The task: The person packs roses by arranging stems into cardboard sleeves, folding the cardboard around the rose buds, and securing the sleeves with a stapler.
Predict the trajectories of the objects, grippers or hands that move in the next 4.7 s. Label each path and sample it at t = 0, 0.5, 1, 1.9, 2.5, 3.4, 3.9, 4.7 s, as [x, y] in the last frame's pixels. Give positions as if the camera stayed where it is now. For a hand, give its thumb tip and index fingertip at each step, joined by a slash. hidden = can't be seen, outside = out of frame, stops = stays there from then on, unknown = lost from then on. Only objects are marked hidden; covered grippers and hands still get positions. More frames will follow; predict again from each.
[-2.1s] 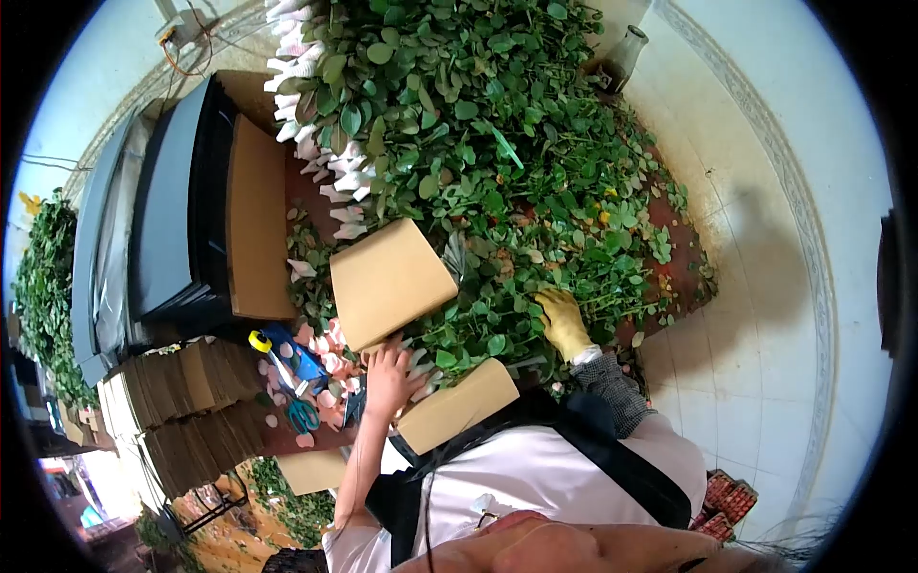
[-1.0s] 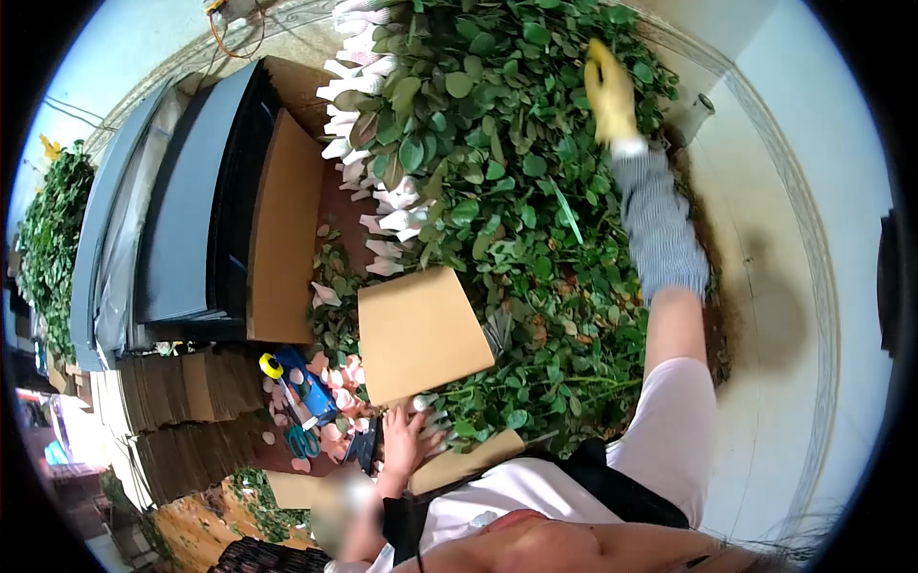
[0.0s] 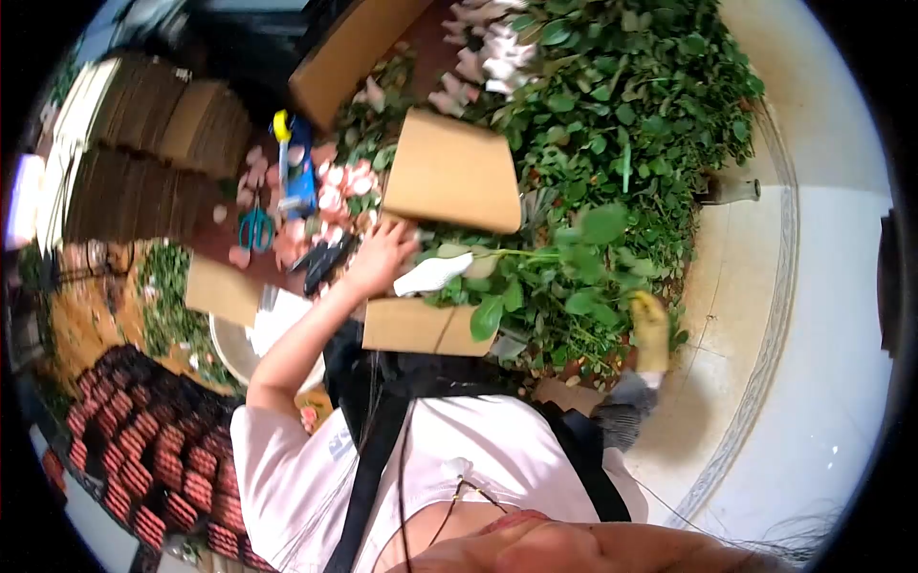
pink rose with leafy stem: [552, 262] [497, 254] [481, 245] stops
white mesh bud sleeve: [433, 274] [411, 228] [415, 226] [415, 226] [415, 226] [415, 226] [415, 226] hidden
white mesh bud sleeve: hidden hidden [400, 247] [400, 247] [400, 247] [361, 244] [371, 231] hidden
left hand: [412, 270]/[412, 240] [415, 277]/[411, 251] [427, 299]/[430, 270] [386, 281]/[373, 292] [389, 260]/[384, 260] [351, 229]/[345, 233] [354, 233]/[356, 234] [271, 338]/[239, 316]
right hand: [632, 302]/[633, 291] [552, 303]/[563, 277] [520, 298]/[524, 277] [426, 287]/[431, 290] [427, 277]/[436, 271] [434, 257]/[443, 252] [444, 237]/[447, 241] [443, 243]/[444, 233]

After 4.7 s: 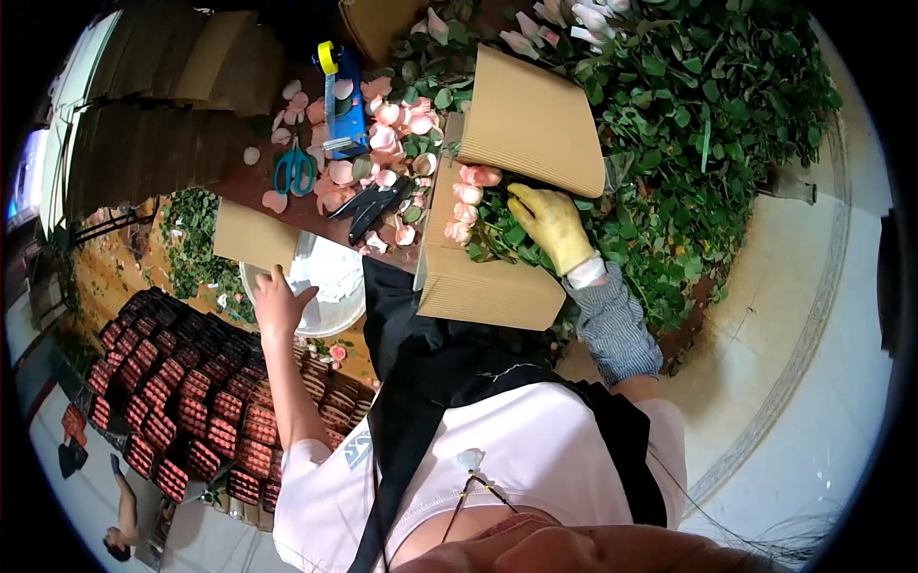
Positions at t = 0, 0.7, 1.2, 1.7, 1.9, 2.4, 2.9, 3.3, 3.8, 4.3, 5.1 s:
pink rose with leafy stem: [548, 201] [563, 221] [584, 243] [742, 420] [676, 433] hidden hidden hidden hidden hidden hidden
leafy rose with white netted bud: hidden hidden hidden hidden hidden hidden hidden hidden [641, 112] [640, 131] [562, 155]
left hand: [309, 291]/[273, 267] [496, 216]/[483, 196] [526, 247]/[523, 220] [485, 210]/[491, 184] [476, 204]/[490, 175] [485, 213]/[490, 186] [470, 220]/[476, 201] [473, 231]/[475, 203] stops
right hand: [513, 200]/[515, 188] [517, 223]/[517, 197] [572, 249]/[574, 216] [748, 439]/[763, 437] [691, 449]/[698, 456] [658, 333]/[667, 329] [654, 156]/[663, 144] [624, 179]/[640, 167] [673, 140]/[665, 143] [691, 168]/[691, 167] [602, 207]/[599, 197]

